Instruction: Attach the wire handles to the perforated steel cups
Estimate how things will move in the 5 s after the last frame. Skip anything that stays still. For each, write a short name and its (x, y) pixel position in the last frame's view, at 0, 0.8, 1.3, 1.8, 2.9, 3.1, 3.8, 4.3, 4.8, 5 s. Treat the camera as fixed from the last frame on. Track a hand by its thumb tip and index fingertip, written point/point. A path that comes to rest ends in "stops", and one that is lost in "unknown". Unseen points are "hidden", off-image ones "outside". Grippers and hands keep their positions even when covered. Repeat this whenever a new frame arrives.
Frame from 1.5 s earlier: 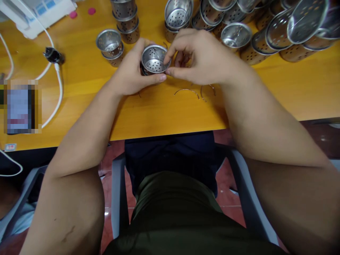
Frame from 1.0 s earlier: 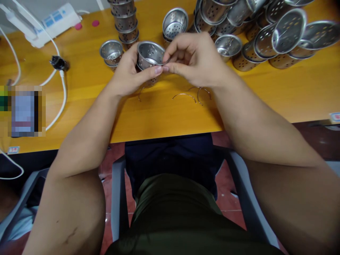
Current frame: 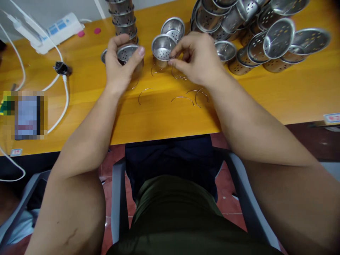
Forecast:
perforated steel cup: (163, 50) (155, 37) (156, 41) (159, 50) stops
perforated steel cup: (130, 58) (142, 61) (144, 62) (142, 60) (144, 60) (143, 60) (144, 56) (148, 55) (156, 64) (157, 65)
curved wire handle: hidden hidden hidden hidden (175, 87) (172, 81) (167, 46) (179, 26) (167, 51) (166, 52)
left hand: (131, 58)/(124, 39) (152, 68)/(142, 51) (150, 71)/(144, 53) (156, 74)/(158, 66) (148, 77)/(142, 45) (148, 76)/(141, 45) (157, 79)/(155, 47) (153, 83)/(144, 42) (161, 81)/(155, 54) (159, 84)/(155, 54)
right hand: (170, 65)/(168, 60) (155, 69)/(156, 56) (158, 79)/(153, 63) (169, 82)/(162, 67) (175, 94)/(181, 85) (176, 89)/(180, 85) (157, 54)/(167, 43) (173, 32)/(171, 31) (166, 48)/(167, 53) (166, 49)/(164, 57)

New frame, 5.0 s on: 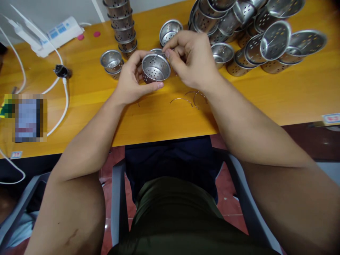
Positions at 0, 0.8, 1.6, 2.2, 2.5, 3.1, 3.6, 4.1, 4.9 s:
perforated steel cup: (156, 68) (150, 68) (149, 70) (153, 48) (169, 30) (158, 45) (162, 55) (157, 51) (157, 53)
curved wire handle: (164, 55) (152, 71) (152, 74) hidden hidden hidden hidden hidden hidden
left hand: (158, 86)/(153, 58) (156, 89)/(152, 63) (158, 81)/(165, 54) (157, 75)/(162, 38) (156, 82)/(162, 51) (156, 78)/(159, 53) (153, 89)/(158, 87) (149, 86)/(153, 89) (150, 86)/(155, 88)
right hand: (164, 52)/(162, 60) (151, 74)/(159, 73) (151, 77)/(158, 75) (162, 59)/(164, 61) (173, 24)/(180, 34) (155, 76)/(163, 65) (157, 71)/(164, 68) (157, 68)/(157, 58) (157, 61)/(157, 64)

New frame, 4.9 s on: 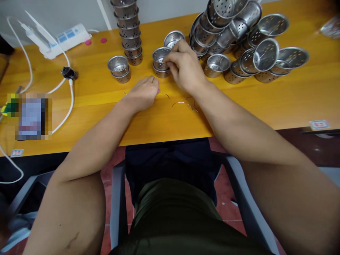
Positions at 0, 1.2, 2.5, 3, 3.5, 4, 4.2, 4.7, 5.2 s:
perforated steel cup: (118, 66) (118, 66) (119, 64) (123, 63) (121, 62) (128, 63) (126, 60) (122, 58) (134, 62)
perforated steel cup: (122, 78) (122, 78) hidden hidden hidden (131, 76) (131, 75) (129, 77) (126, 68)
curved wire handle: (159, 87) (159, 75) (177, 52) (176, 52) (175, 51) (174, 54) (173, 54) (173, 54) (173, 44)
left hand: (153, 90)/(157, 91) (156, 77)/(158, 74) (127, 76)/(114, 61) (129, 73)/(120, 59) (135, 61)/(121, 57) (136, 59)/(130, 59) (132, 56)/(127, 57) (124, 70)/(112, 47) unknown
right hand: (161, 67)/(161, 70) (150, 81)/(159, 76) (168, 53)/(175, 56) (165, 55)/(172, 58) (165, 54)/(172, 59) (164, 59)/(170, 61) (164, 58)/(170, 61) (166, 59)/(171, 62) (166, 51)/(171, 53)

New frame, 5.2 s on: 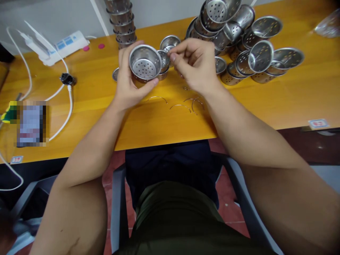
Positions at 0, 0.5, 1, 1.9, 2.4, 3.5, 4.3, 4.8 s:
perforated steel cup: (131, 67) (146, 72) (155, 80) (158, 81) (152, 80) (148, 75) (161, 50) (159, 52)
perforated steel cup: (116, 75) (116, 75) (116, 75) (116, 75) (116, 75) (116, 75) (122, 73) (128, 63)
curved wire handle: (168, 50) (170, 51) (166, 66) (161, 80) (155, 84) (151, 77) hidden hidden
right hand: (162, 56)/(167, 58) (164, 58)/(169, 61) (156, 71)/(167, 72) (150, 77)/(159, 75) (152, 90)/(162, 80) (155, 80)/(156, 73) (169, 61)/(160, 59) (159, 82)/(157, 80)

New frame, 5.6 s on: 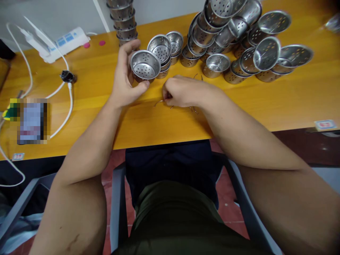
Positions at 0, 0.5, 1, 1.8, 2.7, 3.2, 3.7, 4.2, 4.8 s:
perforated steel cup: (145, 66) (145, 71) (143, 62) (153, 77) (156, 80) (153, 80) stops
curved wire handle: (160, 101) (164, 105) (173, 83) (168, 70) (161, 80) (160, 87) (157, 87) (155, 88) (154, 91)
left hand: (149, 87)/(139, 43) (154, 94)/(146, 54) (149, 90)/(139, 47) (166, 90)/(153, 63) (168, 93)/(158, 68) (159, 101)/(158, 72) (158, 101)/(159, 73) (161, 96)/(158, 73) (164, 95)/(157, 74)
right hand: (167, 102)/(165, 102) (168, 106)/(165, 106) (169, 87)/(174, 86) (154, 76)/(174, 79) (151, 73)/(171, 78) (158, 95)/(159, 91) unknown

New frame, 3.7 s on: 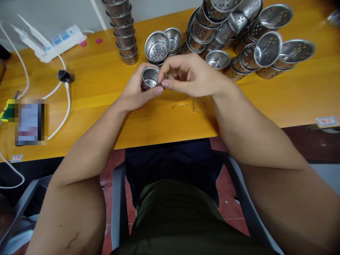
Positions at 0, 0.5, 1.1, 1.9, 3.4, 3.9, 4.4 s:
perforated steel cup: (151, 79) (152, 80) (152, 80) (149, 73) (169, 70) stops
tall stack of perforated steel cups: (123, 33) (123, 33) (123, 33) (123, 33) (123, 33) (117, 19) (113, 34)
left hand: (157, 99)/(158, 71) (160, 95)/(156, 71) (163, 93)/(156, 73) (161, 88)/(154, 60) (137, 59)/(109, 47) (160, 25)/(127, 35) (131, 56)/(122, 52)

